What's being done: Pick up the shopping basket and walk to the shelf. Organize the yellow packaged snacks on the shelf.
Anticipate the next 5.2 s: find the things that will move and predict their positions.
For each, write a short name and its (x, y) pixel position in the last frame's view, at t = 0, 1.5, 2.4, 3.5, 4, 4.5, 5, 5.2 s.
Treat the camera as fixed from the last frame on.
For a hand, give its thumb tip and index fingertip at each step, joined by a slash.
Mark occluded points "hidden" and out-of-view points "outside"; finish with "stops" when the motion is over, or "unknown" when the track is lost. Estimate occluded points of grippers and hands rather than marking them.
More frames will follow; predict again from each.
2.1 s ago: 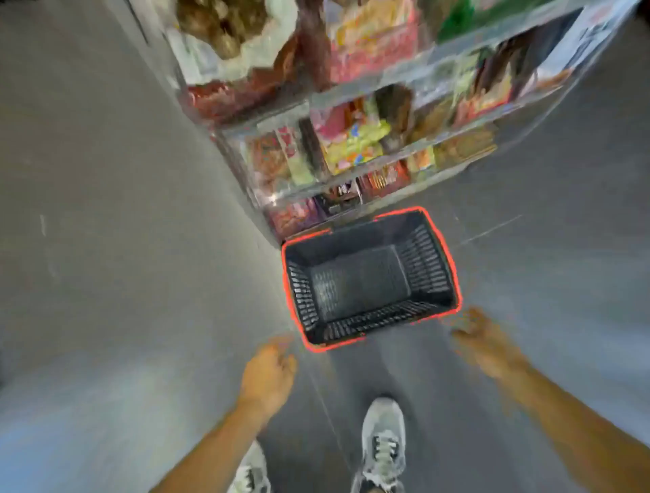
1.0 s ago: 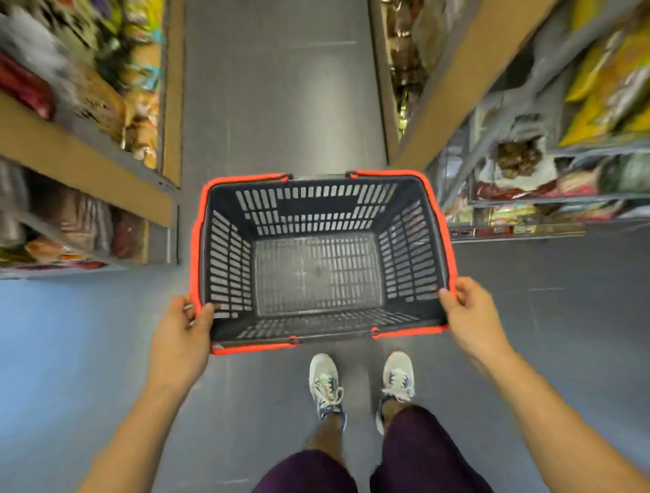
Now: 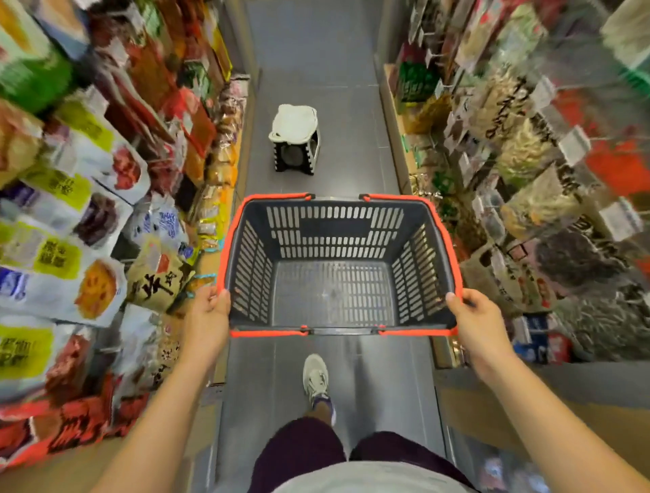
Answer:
black shopping basket with orange handles: (338, 266) outside outside (364, 92) (366, 85) (366, 84) (366, 78) (366, 78)
left hand: (224, 287)/(228, 287) outside outside (345, 69)/(347, 63) (348, 64)/(345, 50) (349, 59)/(350, 58) (361, 40)/(364, 46) (371, 45)/(374, 50)
right hand: (450, 294)/(445, 295) outside outside (353, 89)/(355, 89) (365, 80)/(361, 80) (362, 76)/(361, 80) (371, 57)/(375, 59) (383, 56)/(381, 55)

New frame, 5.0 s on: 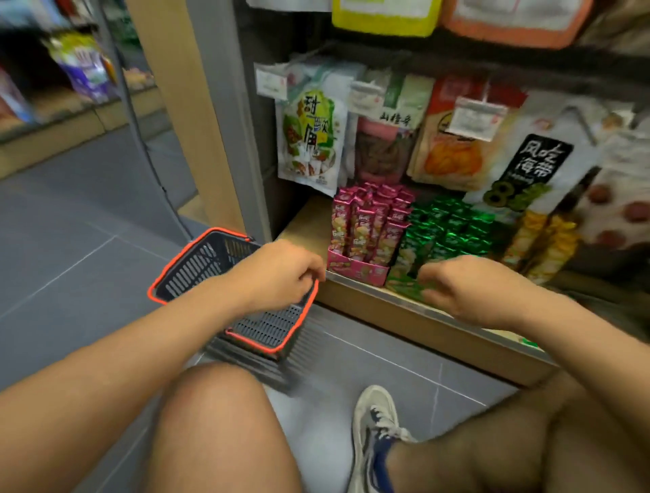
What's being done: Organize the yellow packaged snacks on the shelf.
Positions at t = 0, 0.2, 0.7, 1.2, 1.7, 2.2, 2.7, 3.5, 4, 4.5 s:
long yellow snack packet: hidden hidden (559, 266) (557, 267) (609, 234) outside (601, 259) (567, 227) (546, 227) (540, 232)
left hand: (307, 271)/(324, 275) (413, 267)/(419, 270) (480, 306)/(492, 303) (499, 299)/(506, 284) (602, 209)/(595, 225) (551, 189)/(586, 192) (516, 175)/(538, 186) (580, 217)/(544, 216) (511, 198)/(515, 205) (504, 222)/(501, 221)
right hand: (417, 290)/(414, 284) (513, 268)/(499, 270) (544, 306)/(558, 302) (538, 265)/(549, 273) (571, 255)/(593, 241) outside/(596, 258) (586, 251)/(557, 255) (558, 237)/(537, 249) (563, 287)/(539, 257) (579, 269)/(552, 244)

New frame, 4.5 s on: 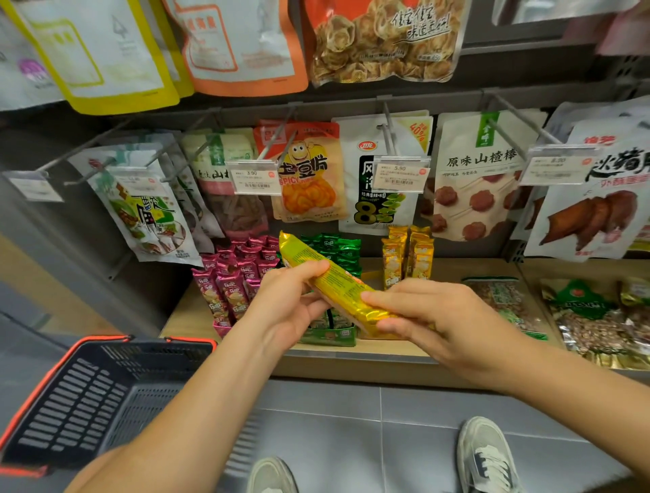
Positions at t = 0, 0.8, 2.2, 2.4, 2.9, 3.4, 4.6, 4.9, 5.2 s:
long yellow snack packet: (337, 287) (364, 297) (403, 264) (403, 267) (397, 275) (393, 273) (379, 268) (369, 248) (369, 248)
long yellow snack packet: (392, 266) (392, 266) (392, 266) (392, 266) (392, 266) (392, 266) (392, 266) (406, 279) (408, 269)
left hand: (330, 268)/(330, 267) (321, 254)/(322, 247) (381, 235)/(389, 244) (373, 231)/(377, 229) (352, 224)/(346, 241) (383, 246)/(380, 225) (384, 239)/(392, 223) (400, 257)/(408, 243) (399, 265)/(408, 249)
right hand: (377, 321)/(354, 295) (404, 368)/(396, 333) (428, 275)/(412, 258) (429, 272)/(410, 266) (424, 272)/(408, 304) (417, 293)/(408, 299) (420, 269)/(415, 249) (418, 287)/(416, 261) (401, 298)/(389, 283)

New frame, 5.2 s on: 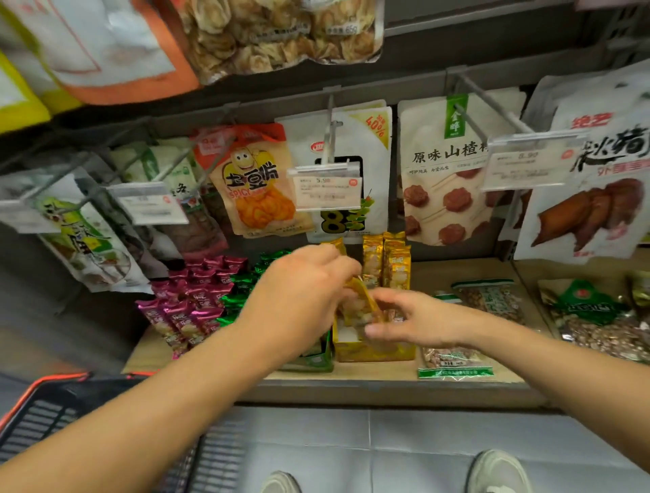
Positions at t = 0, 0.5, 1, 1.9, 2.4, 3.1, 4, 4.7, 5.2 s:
long yellow snack packet: (360, 300) hidden outside outside outside outside (250, 351) (335, 354) (327, 461)
left hand: (349, 295)/(358, 274) (204, 306)/(191, 334) (201, 307)/(209, 302) (285, 353)/(268, 405) (301, 382)/(323, 343) (248, 324)/(267, 280) (217, 318)/(232, 272) (314, 387)/(318, 359) (337, 385)/(336, 362)
right hand: (361, 329)/(352, 308) (314, 400)/(353, 410) (369, 317)/(348, 332) (353, 395)/(325, 312) (331, 423)/(332, 311) (284, 411)/(289, 371) (364, 362)/(349, 293) (356, 347)/(341, 308) (308, 400)/(310, 382)

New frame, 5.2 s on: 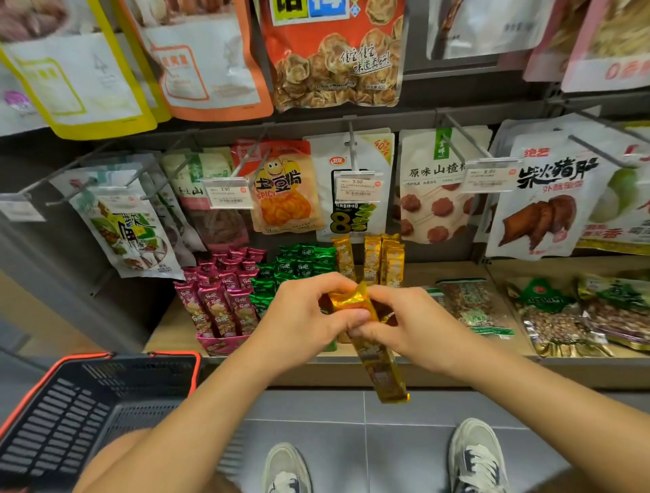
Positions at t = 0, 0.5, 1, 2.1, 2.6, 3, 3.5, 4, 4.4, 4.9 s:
long yellow snack packet: (371, 344) (356, 267) (356, 268) (351, 271) stops
long yellow snack packet: hidden (373, 275) (370, 278) (393, 285) (405, 331) (408, 345) (412, 339) (383, 319) (369, 327) (338, 298)
left hand: (369, 314)/(369, 297) (345, 253)/(348, 242) (353, 252)/(350, 244) (377, 277)/(388, 266) (394, 289)/(388, 236) (355, 266)/(360, 258) (340, 256)/(347, 259) (322, 247)/(337, 252) (289, 231)/(306, 243) (279, 229)/(294, 240)
right hand: (347, 326)/(346, 317) (395, 296)/(387, 290) (371, 252)/(366, 229) (392, 258)/(390, 238) (384, 252)/(352, 248) (375, 249)/(348, 278) (366, 268)/(351, 286) (342, 313)/(345, 281) (356, 296)/(344, 317) (346, 330)/(331, 283)

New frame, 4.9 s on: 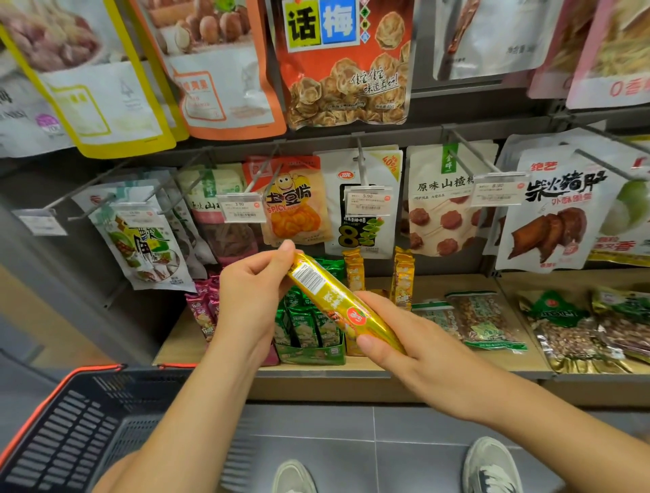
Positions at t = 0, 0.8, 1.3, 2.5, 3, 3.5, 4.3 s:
long yellow snack packet: (350, 310) (376, 353) (408, 297) (367, 293) (408, 307) (396, 338) (368, 295)
left hand: (292, 243)/(306, 252) (410, 337)/(396, 323) (390, 338)/(381, 327) (293, 281)/(284, 286) (369, 366)/(343, 357) (412, 309)/(403, 275) (380, 269)/(383, 247)
right hand: (359, 342)/(343, 296) (373, 280)/(364, 287) (443, 241)/(435, 254) (430, 296)/(418, 279) (448, 249)/(442, 248) (401, 285)/(406, 276) (409, 294)/(420, 269)

